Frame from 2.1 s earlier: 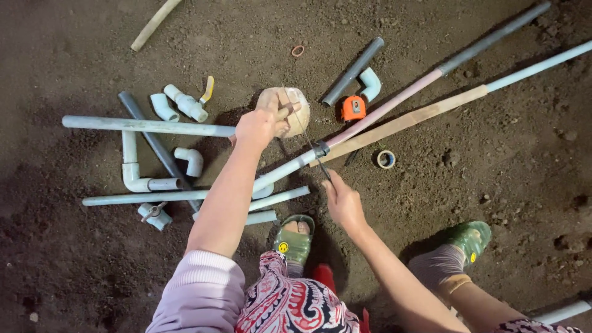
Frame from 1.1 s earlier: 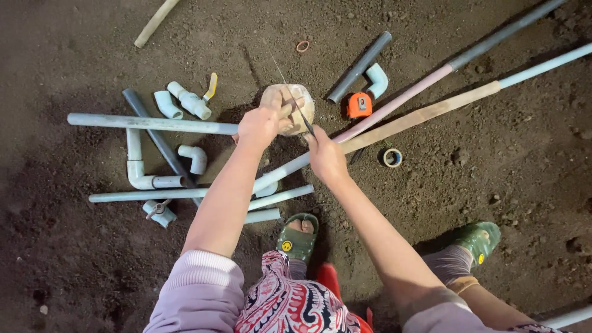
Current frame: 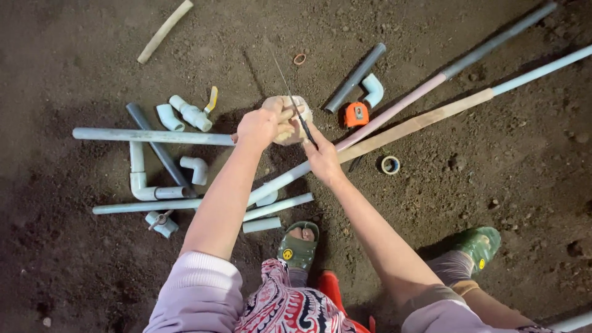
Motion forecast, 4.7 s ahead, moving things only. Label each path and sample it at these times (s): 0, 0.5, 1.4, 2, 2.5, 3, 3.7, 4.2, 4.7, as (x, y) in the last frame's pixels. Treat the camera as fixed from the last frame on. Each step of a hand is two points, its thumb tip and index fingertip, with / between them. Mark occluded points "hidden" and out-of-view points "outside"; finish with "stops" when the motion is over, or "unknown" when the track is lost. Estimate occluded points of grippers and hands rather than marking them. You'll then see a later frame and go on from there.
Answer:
thin hacksaw blade with dark grip: (292, 100) (287, 97) (305, 133) (294, 108) (303, 130) (314, 150) (299, 120) (292, 109) (314, 149)
left hand: (291, 131)/(279, 108) (292, 145)/(281, 104) (290, 132)/(277, 108) stops
right hand: (305, 138)/(307, 120) (310, 143)/(307, 134) (323, 176)/(323, 165) (312, 154)/(314, 144) (317, 177)/(318, 165) (332, 195)/(333, 183) (315, 158)/(316, 150) (307, 155)/(310, 147) (332, 195)/(335, 186)

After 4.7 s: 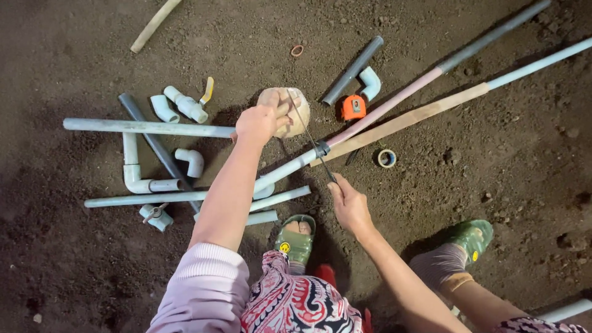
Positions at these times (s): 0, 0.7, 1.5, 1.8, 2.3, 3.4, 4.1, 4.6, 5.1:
thin hacksaw blade with dark grip: (312, 141) (289, 93) (309, 133) (309, 131) (284, 90) (315, 129) (309, 132) stops
left hand: (287, 122)/(275, 97) (290, 122)/(275, 96) (288, 122)/(274, 93) (288, 121)/(271, 92) (288, 118)/(269, 91) (292, 108)/(269, 94) (282, 113)/(279, 99) stops
right hand: (330, 186)/(333, 177) (307, 136)/(311, 130) (326, 178)/(326, 165) (327, 170)/(324, 156) (306, 141)/(306, 123) (338, 174)/(333, 164) (332, 176)/(328, 165) (331, 175)/(327, 165) (328, 174)/(325, 163)

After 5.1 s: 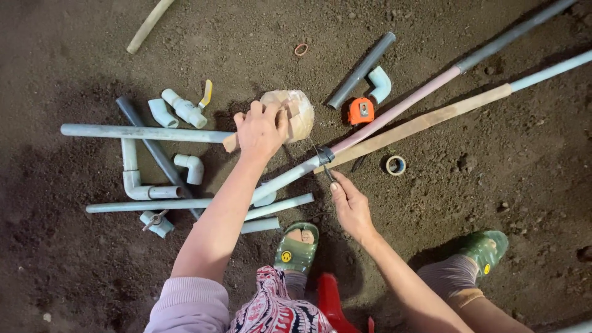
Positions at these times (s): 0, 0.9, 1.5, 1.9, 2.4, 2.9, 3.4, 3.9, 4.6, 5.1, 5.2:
thin hacksaw blade with dark grip: (311, 141) (303, 138) (284, 100) (301, 137) (275, 85) (302, 138) (277, 81) (303, 141) (303, 140) (280, 94) (283, 101)
right hand: (332, 185)/(328, 173) (322, 183)/(323, 168) (308, 155)/(310, 140) (323, 190)/(325, 174) (298, 139)/(302, 122) (323, 191)/(326, 174) (302, 136)/(306, 121) (318, 187)/(320, 169) (324, 188)/(327, 171) (305, 150)/(309, 138) (307, 156)/(310, 142)

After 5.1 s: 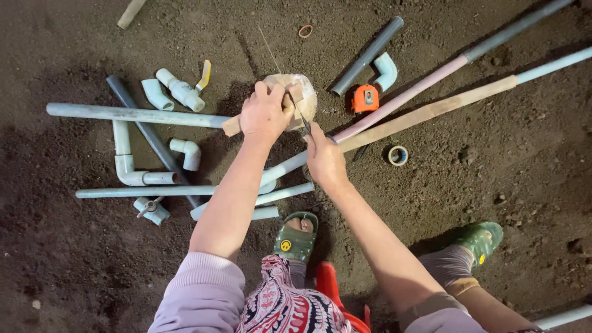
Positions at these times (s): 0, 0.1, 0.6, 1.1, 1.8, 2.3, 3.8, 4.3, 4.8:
thin hacksaw blade with dark grip: (283, 79) (286, 86) (306, 126) (285, 81) (306, 127) (285, 80) (305, 127) (308, 115) (302, 126)
right hand: (308, 138)/(312, 126) (310, 144)/(313, 130) (323, 178)/(326, 162) (307, 140)/(312, 127) (321, 175)/(325, 160) (307, 143)/(310, 129) (320, 176)/(325, 161) (327, 169)/(332, 145) (325, 175)/(323, 160)

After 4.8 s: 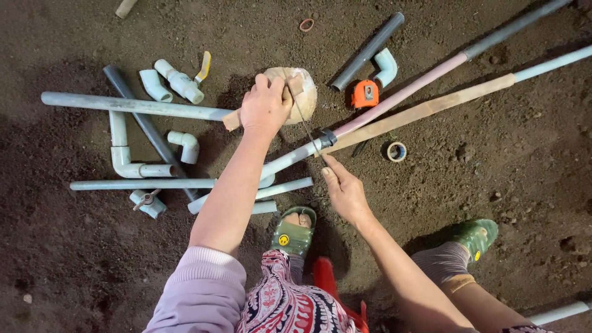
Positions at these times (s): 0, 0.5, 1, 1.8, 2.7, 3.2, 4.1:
thin hacksaw blade with dark grip: (302, 118) (285, 75) (301, 113) (302, 111) (282, 73) (299, 117) (301, 117)
right hand: (325, 168)/(323, 154) (306, 121)/(306, 110) (322, 167)/(321, 150) (318, 163)/(317, 146) (300, 124)/(302, 110) (317, 167)/(319, 151) (319, 174)/(321, 158)

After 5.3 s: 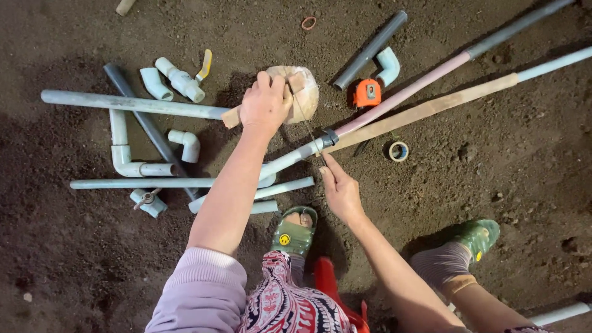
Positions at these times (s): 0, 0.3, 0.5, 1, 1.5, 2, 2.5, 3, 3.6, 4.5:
thin hacksaw blade with dark grip: (302, 115) (282, 65) (283, 67) (302, 115) (282, 66) (306, 116) (310, 109) (311, 122) stops
right hand: (321, 169)/(322, 152) (299, 119)/(301, 104) (301, 121)/(303, 105) (320, 170)/(321, 154) (302, 120)/(303, 105) (327, 164)/(324, 153) (334, 165)/(331, 149) (334, 175)/(331, 163) (333, 178)/(329, 165) (334, 177)/(332, 159)

